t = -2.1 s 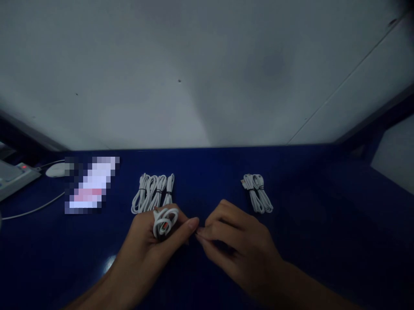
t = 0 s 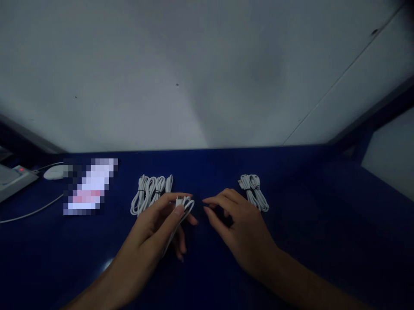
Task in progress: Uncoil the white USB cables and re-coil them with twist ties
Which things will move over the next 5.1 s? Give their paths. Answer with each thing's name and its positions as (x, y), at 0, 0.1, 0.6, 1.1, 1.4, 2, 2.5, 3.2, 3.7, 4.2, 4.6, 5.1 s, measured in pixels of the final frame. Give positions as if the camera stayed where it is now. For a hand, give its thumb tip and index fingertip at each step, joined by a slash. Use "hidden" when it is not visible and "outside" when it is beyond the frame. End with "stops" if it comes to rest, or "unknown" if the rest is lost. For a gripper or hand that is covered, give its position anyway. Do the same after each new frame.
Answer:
white USB cable: (182, 213) (181, 215) (183, 219) (187, 226) (186, 229) (187, 234) (189, 234) (195, 235) (191, 233) (185, 229) (188, 229) (189, 229)
left hand: (189, 205)/(194, 198) (189, 206)/(193, 196) (191, 207)/(196, 197) (194, 208)/(201, 195) (194, 208)/(202, 195) (190, 216)/(200, 199) (192, 219)/(200, 196) (194, 218)/(199, 195) (190, 209)/(196, 196) (184, 203)/(188, 191) (186, 204)/(192, 195) (181, 199)/(192, 198)
right hand: (210, 209)/(202, 206) (210, 209)/(201, 208) (202, 215)/(204, 223) (197, 219)/(195, 221) (196, 214)/(190, 216) (191, 220)/(188, 217) (191, 223)/(190, 222) (191, 235)/(198, 227) (189, 225)/(194, 219) (194, 217)/(190, 209) (194, 224)/(194, 213) (200, 211)/(197, 205)

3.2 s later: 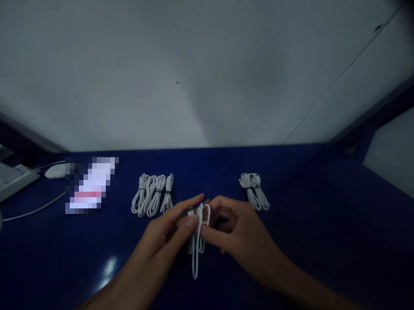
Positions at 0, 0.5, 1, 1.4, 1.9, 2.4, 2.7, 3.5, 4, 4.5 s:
white USB cable: (198, 233) (194, 232) (188, 228) (191, 228) (192, 228) (191, 222) (194, 223) (201, 227) (198, 234) (191, 232)
left hand: (197, 217)/(201, 194) (193, 208)/(199, 195) (187, 202)/(191, 190) (189, 203)/(194, 194) (184, 198)/(194, 197) (185, 200)/(193, 196) (188, 202)/(195, 196) (182, 199)/(193, 197) (187, 203)/(197, 204) (179, 196)/(189, 199)
right hand: (194, 234)/(201, 226) (192, 224)/(196, 218) (197, 216)/(192, 208) (197, 223)/(196, 212) (202, 210)/(200, 204) (204, 207)/(203, 211) (202, 210)/(206, 224) (213, 209)/(213, 220) (213, 207)/(219, 222) (205, 215)/(214, 231)

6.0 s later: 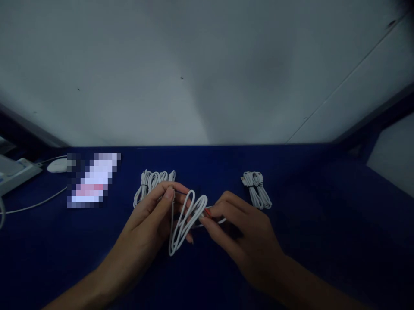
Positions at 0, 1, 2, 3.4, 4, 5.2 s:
white USB cable: (188, 220) (195, 228) (173, 219) (197, 204) (201, 210) (197, 224)
left hand: (177, 188)/(190, 198) (181, 197)/(195, 207) (163, 184)/(174, 191) (186, 184)/(188, 197) (194, 197)/(200, 213) (179, 196)/(186, 201)
right hand: (203, 220)/(203, 227) (199, 218)/(197, 221) (204, 226)/(187, 220) (210, 196)/(213, 197) (219, 191)/(209, 208) (223, 204)/(211, 197)

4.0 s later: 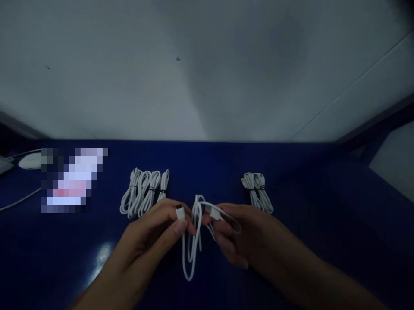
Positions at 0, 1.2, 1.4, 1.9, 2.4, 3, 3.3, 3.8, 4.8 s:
white USB cable: (197, 232) (190, 250) (185, 255) (174, 245) (177, 251) (173, 258) (174, 245) (172, 236) (184, 244)
left hand: (188, 216)/(195, 236) (168, 213)/(178, 215) (164, 209)/(179, 223) (160, 203)/(172, 209) (173, 215)/(189, 225) (162, 216)/(177, 224) (163, 215)/(177, 215) (163, 210)/(177, 211) (177, 221)/(194, 231)
right hand: (220, 205)/(206, 228) (224, 222)/(209, 213) (228, 218)/(215, 226) (206, 245)/(205, 265) (195, 237)/(197, 255) (186, 239)/(169, 268) (192, 222)/(183, 252) (213, 203)/(201, 228) (189, 252)/(182, 263)

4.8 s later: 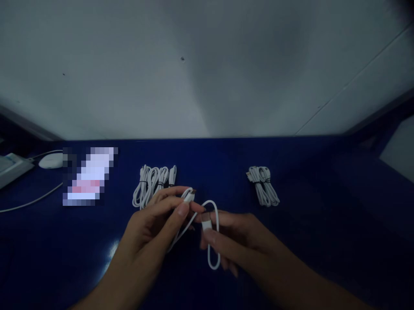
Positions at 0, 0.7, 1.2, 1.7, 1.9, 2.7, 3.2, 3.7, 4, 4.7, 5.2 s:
white USB cable: (197, 224) (193, 225) (197, 224) (200, 227) (203, 231) (211, 232) (213, 236) (216, 240) stops
left hand: (190, 203)/(205, 213) (188, 207)/(204, 206) (190, 206)/(205, 208) (188, 206)/(205, 209) (194, 211)/(209, 207) (189, 206)/(194, 196) (205, 219)/(206, 223) (204, 221)/(214, 218) (207, 226)/(215, 217) (203, 226)/(211, 232) (202, 223)/(214, 223)
right hand: (202, 229)/(195, 242) (200, 229)/(207, 218) (204, 224)/(202, 225) (200, 228)/(199, 234) (201, 225)/(195, 226) (210, 220)/(207, 236) (209, 219)/(204, 239) (216, 214)/(210, 249) (212, 222)/(215, 259) (210, 221)/(211, 260) (212, 222)/(211, 257)

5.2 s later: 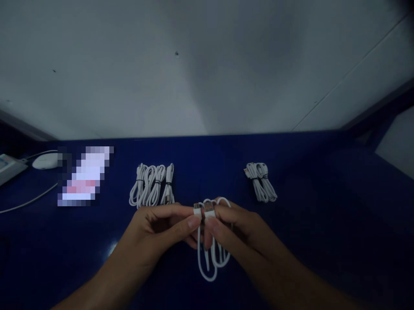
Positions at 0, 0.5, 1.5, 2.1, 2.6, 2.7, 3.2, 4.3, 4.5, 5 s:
left hand: (198, 220)/(210, 219) (202, 222)/(209, 224) (198, 220)/(211, 219) (198, 221)/(212, 218) (198, 221)/(210, 217) (198, 223)/(208, 222) (199, 223)/(206, 235) (196, 216)/(208, 216) stops
right hand: (207, 218)/(206, 254) (211, 218)/(201, 244) (208, 218)/(207, 251) (208, 220)/(206, 254) (204, 218)/(203, 251) (203, 222)/(202, 253) (202, 226)/(201, 257) (204, 221)/(201, 250) (204, 220)/(201, 249) (203, 224)/(203, 253)

